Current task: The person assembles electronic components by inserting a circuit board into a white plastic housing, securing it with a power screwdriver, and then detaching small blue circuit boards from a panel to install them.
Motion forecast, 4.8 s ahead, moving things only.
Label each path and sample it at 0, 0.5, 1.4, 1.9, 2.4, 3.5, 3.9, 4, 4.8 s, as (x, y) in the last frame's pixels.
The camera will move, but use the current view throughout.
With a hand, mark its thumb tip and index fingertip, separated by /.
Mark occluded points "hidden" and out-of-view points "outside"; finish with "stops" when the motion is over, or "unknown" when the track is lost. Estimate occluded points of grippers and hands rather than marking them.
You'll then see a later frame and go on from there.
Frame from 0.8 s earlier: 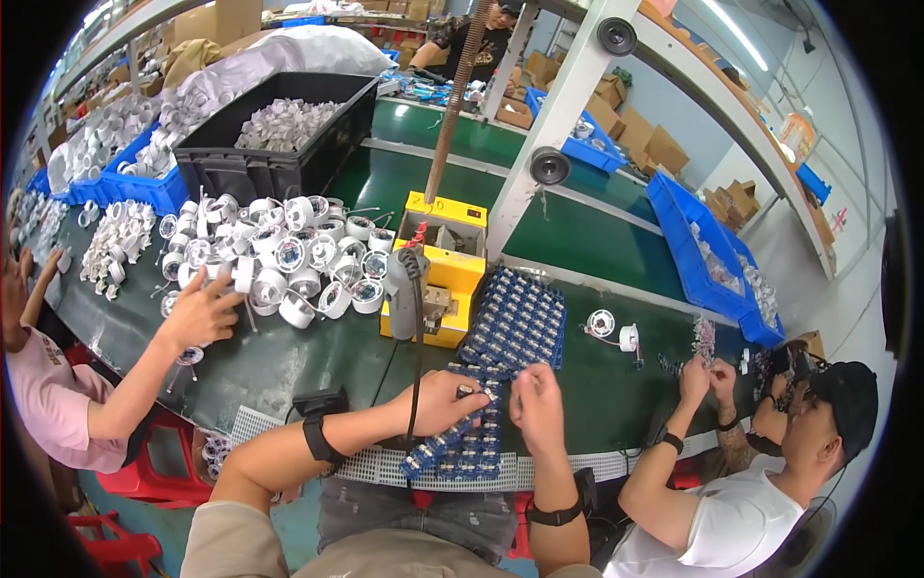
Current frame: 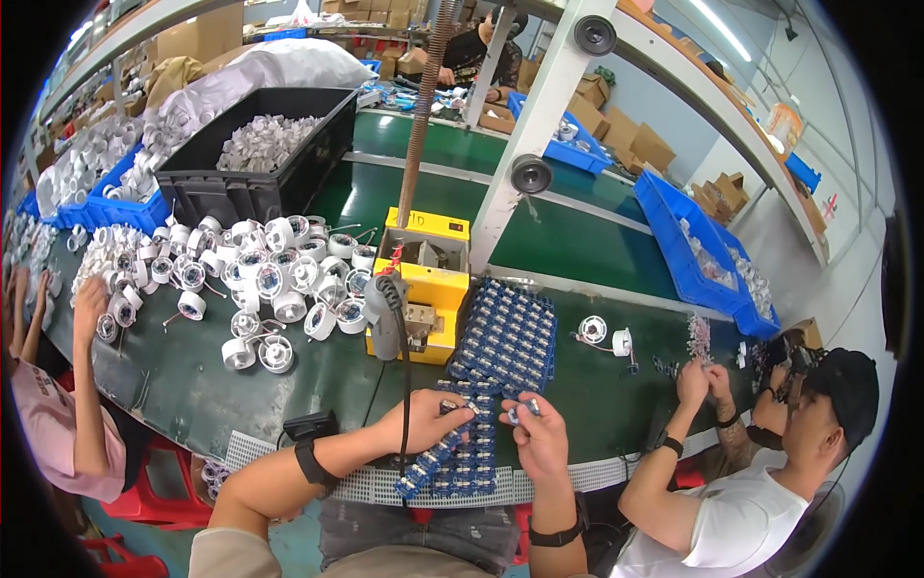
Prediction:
strip of blue circuit boards: (439, 452) (441, 456) (456, 412) (447, 406) (458, 400) (460, 412) (461, 412) (460, 404) (448, 425)
handful of small blue circuit boards: (520, 412) (504, 408) hidden hidden (493, 408) hidden hidden hidden hidden
left hand: (473, 415)/(468, 417) (472, 416)/(469, 417) (470, 403)/(465, 395) (461, 387)/(453, 380) (468, 393)/(461, 398) (473, 417)/(457, 416) (474, 415)/(459, 414) (474, 417)/(464, 415) (517, 400)/(503, 352)
right hand: (522, 407)/(520, 396) (500, 400)/(491, 391) (487, 396)/(481, 389) (490, 388)/(487, 382) (504, 385)/(496, 382) (491, 396)/(486, 398) (489, 392)/(492, 397) (500, 386)/(494, 391) (491, 400)/(481, 396)

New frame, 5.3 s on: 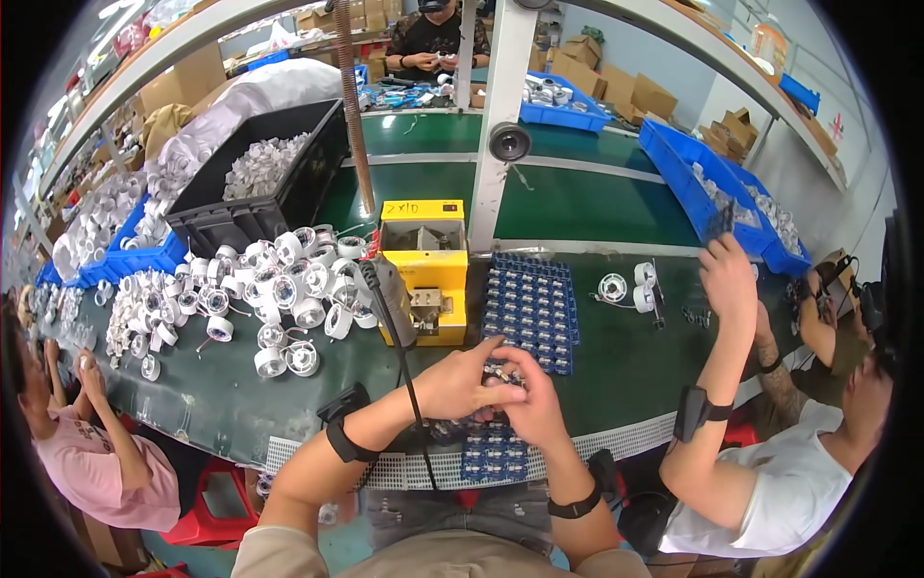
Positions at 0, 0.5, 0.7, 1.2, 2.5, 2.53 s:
strip of blue circuit boards: (465, 419) (475, 402) (482, 401) (500, 396) stops
handful of small blue circuit boards: (507, 376) (526, 378) (534, 379) (553, 381) hidden hidden
left hand: (523, 393)/(500, 337) (492, 417)/(486, 428) (495, 413)/(499, 424) (515, 399)/(520, 393) (507, 404)/(509, 416) (508, 405)/(510, 416)
right hand: (495, 381)/(497, 362) (484, 388)/(491, 384) (488, 390)/(503, 388) (566, 349)/(547, 352) (521, 363)/(529, 367) (530, 356)/(535, 362)

